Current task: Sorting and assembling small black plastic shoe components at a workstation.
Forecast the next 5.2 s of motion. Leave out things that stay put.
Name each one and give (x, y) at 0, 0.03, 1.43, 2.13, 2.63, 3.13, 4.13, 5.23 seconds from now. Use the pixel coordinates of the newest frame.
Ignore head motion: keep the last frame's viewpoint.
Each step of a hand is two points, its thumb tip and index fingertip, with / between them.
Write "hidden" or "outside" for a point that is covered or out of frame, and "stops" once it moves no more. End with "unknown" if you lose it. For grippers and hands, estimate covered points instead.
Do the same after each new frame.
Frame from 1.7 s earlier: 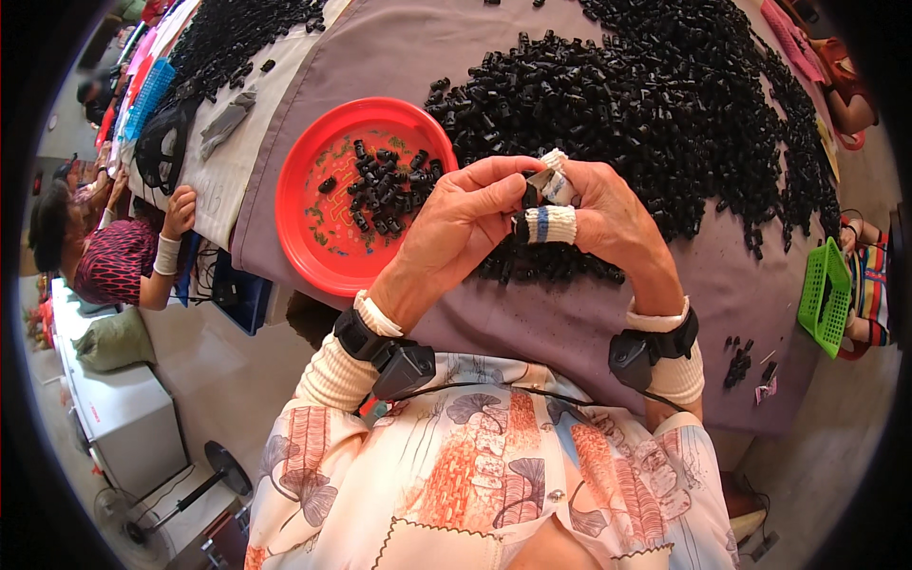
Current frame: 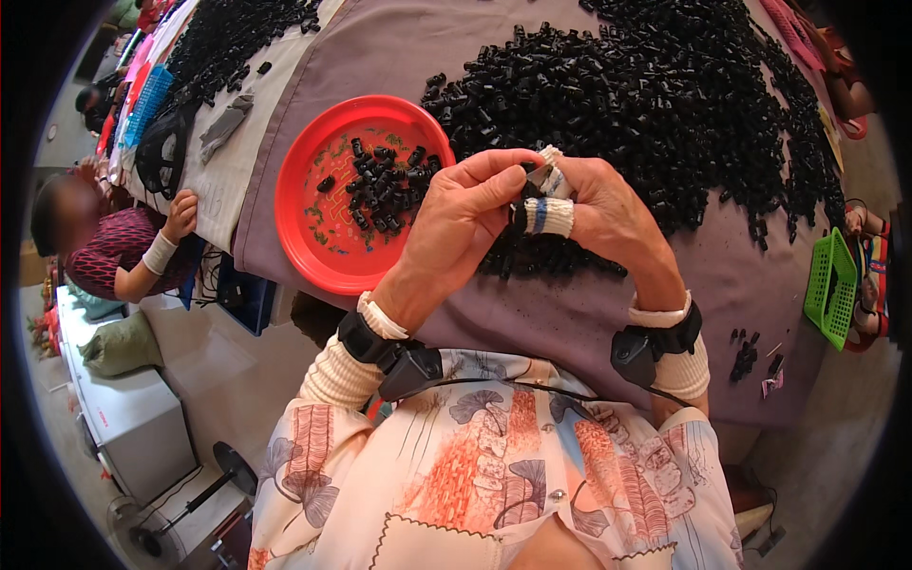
small metal trimming blade: (540, 177) (540, 177) (580, 151) (592, 163) (555, 156) (558, 148) (546, 160) (546, 157)
small black plastic part: hidden hidden hidden hidden (528, 171) (538, 154) (523, 171) (527, 165)
left hand: (512, 165)/(536, 157) (511, 164)/(536, 156) (391, 142)/(396, 134) (512, 183)/(504, 170) (519, 155)/(524, 141) (511, 160)/(527, 141) (504, 156)/(527, 138) (502, 152)/(519, 142)
right hand: (518, 217)/(544, 205) (518, 216)/(543, 204) (568, 176)/(579, 178) (581, 184)/(584, 183) (537, 192)/(536, 155) (537, 175)/(543, 144) (526, 202)/(538, 183) (534, 193)/(535, 179)

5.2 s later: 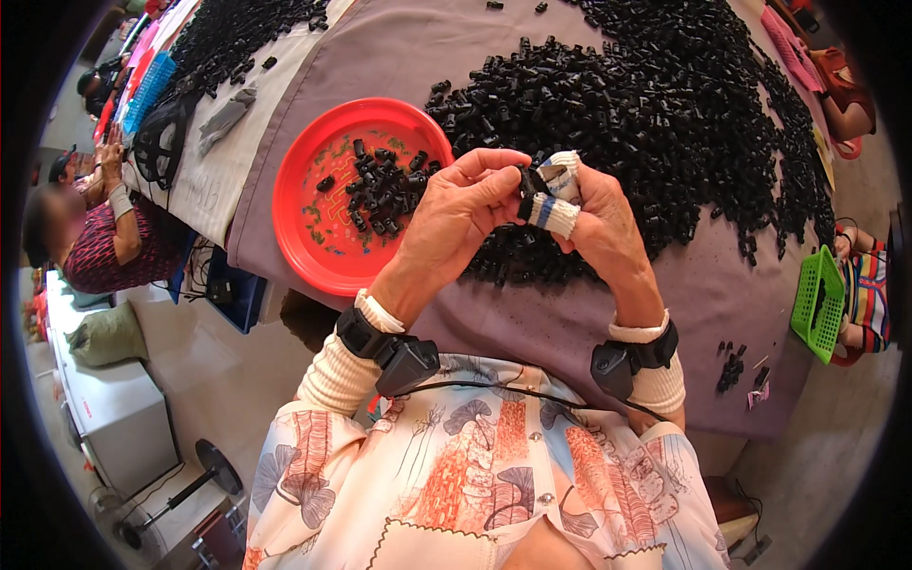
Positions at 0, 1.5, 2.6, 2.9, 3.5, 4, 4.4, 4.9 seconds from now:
small metal trimming blade: (547, 174) (530, 193) (528, 190) (524, 191) (526, 178) (529, 182) (526, 186) (524, 191)
small black plastic part: (529, 181) (516, 207) (514, 203) (512, 203) (506, 191) (504, 204) stops
left hand: (506, 167)/(522, 158) (503, 184)/(520, 175) (500, 177)/(523, 174) (497, 177)/(520, 174) (484, 174)/(505, 164) (497, 185)/(510, 176) (489, 176)/(512, 173) (494, 181)/(515, 179)
right hand: (534, 208)/(536, 195) (511, 234)/(526, 217) (508, 233)/(526, 213) (502, 230)/(523, 213) (498, 222)/(519, 209) (503, 225)/(519, 208) (503, 230)/(521, 213) (501, 233)/(524, 218)

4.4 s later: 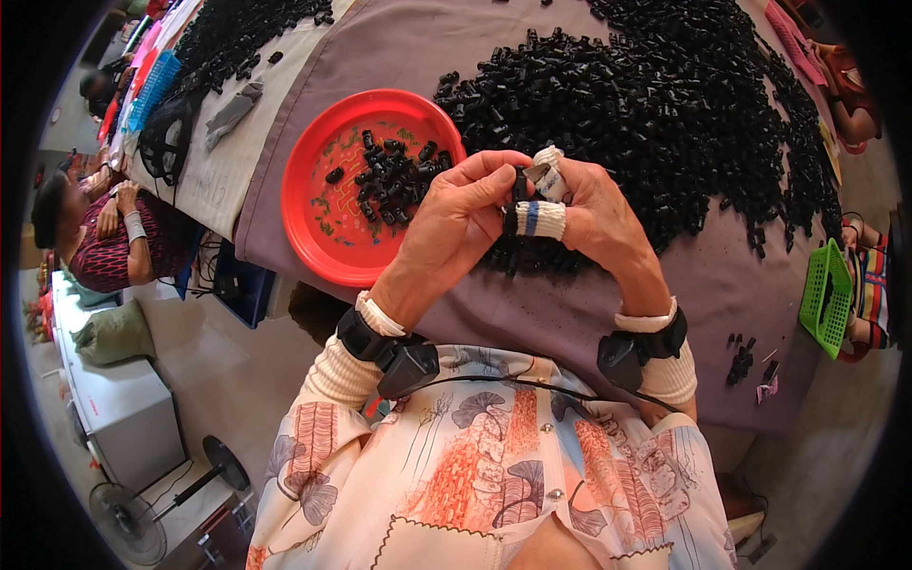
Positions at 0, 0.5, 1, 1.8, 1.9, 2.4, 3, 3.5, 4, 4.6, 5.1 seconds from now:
left hand: (500, 163)/(524, 160) (506, 168)/(527, 166) (510, 166)/(530, 165) (509, 170)/(529, 168) (508, 170)/(528, 169) (516, 176)/(524, 163) (499, 161)/(524, 157) stops

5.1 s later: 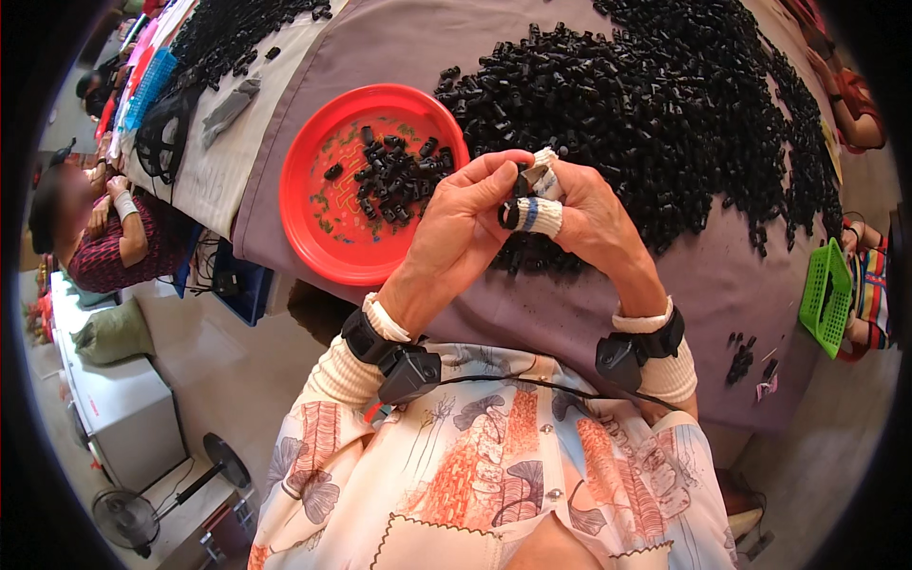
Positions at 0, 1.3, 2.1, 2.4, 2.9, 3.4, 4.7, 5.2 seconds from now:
small metal trimming blade: (534, 175) (529, 183) (531, 181) (535, 174) (602, 141) (597, 161) (568, 146) (565, 150)
left hand: (500, 161)/(525, 154) (508, 170)/(524, 164) (504, 165)/(526, 161) (501, 162)/(516, 154) (399, 164)/(398, 153) (523, 187)/(518, 169) (515, 139)/(533, 128) (517, 148)/(534, 131)
right hand: (509, 215)/(534, 207) (507, 223)/(527, 210) (509, 222)/(533, 216) (512, 212)/(527, 206) (593, 167)/(595, 178) (592, 185)/(583, 183) (547, 174)/(547, 159) (543, 181)/(543, 169)

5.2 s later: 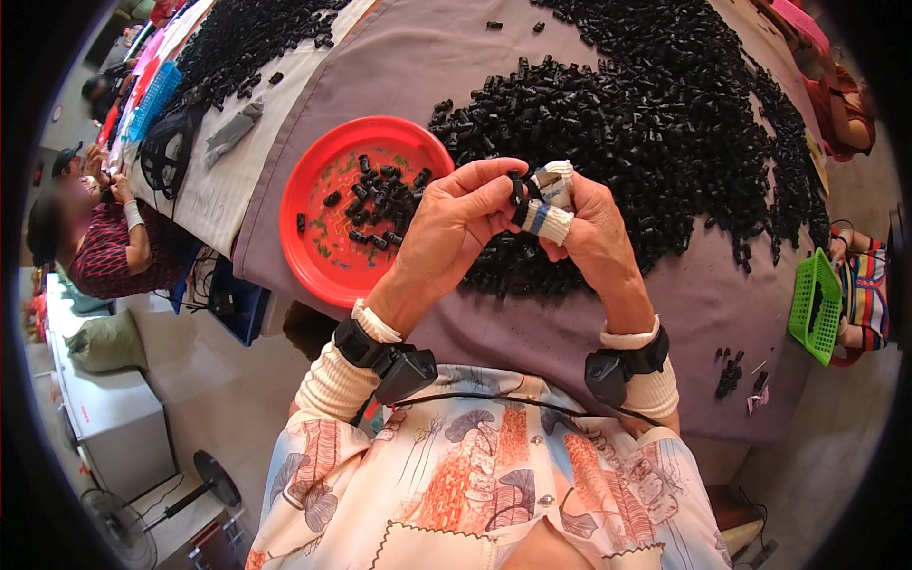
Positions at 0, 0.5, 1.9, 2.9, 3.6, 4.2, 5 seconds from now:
small metal trimming blade: (547, 180) (545, 181) (528, 199) (530, 195) (533, 190) (533, 187) (598, 171)
small black plastic part: (519, 188) (519, 191) (511, 204) (515, 205) (515, 205) (506, 207) hidden
left hand: (503, 179)/(519, 162) (508, 190)/(519, 169) (496, 192)/(518, 178) (501, 190)/(520, 177) (501, 195)/(517, 181) (494, 193)/(510, 181) (445, 198)/(445, 187)
right hand: (527, 209)/(527, 198) (524, 217)/(531, 202) (508, 230)/(527, 227) (506, 234)/(531, 229) (510, 231)/(523, 221) (505, 228)/(518, 213) (589, 190)/(585, 196)

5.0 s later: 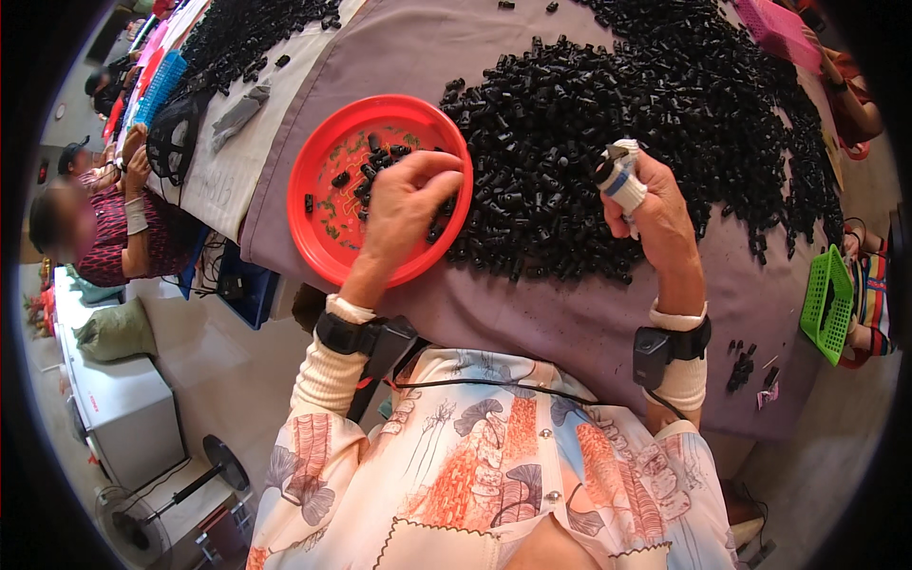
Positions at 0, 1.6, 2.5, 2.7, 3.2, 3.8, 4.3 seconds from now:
small metal trimming blade: (616, 152) (561, 161) (540, 182) (540, 176) (539, 175) (534, 186) (541, 177)
left hand: (457, 177)/(458, 167) (518, 173)/(530, 180) (505, 169)/(527, 160) (507, 167)/(529, 159) (502, 169)/(524, 160) (510, 175)/(532, 169) (502, 169)/(528, 161)
right hand: (607, 172)/(602, 178) (546, 183)/(544, 169) (520, 219)/(535, 204) (520, 214)/(536, 200) (520, 214)/(541, 211) stops

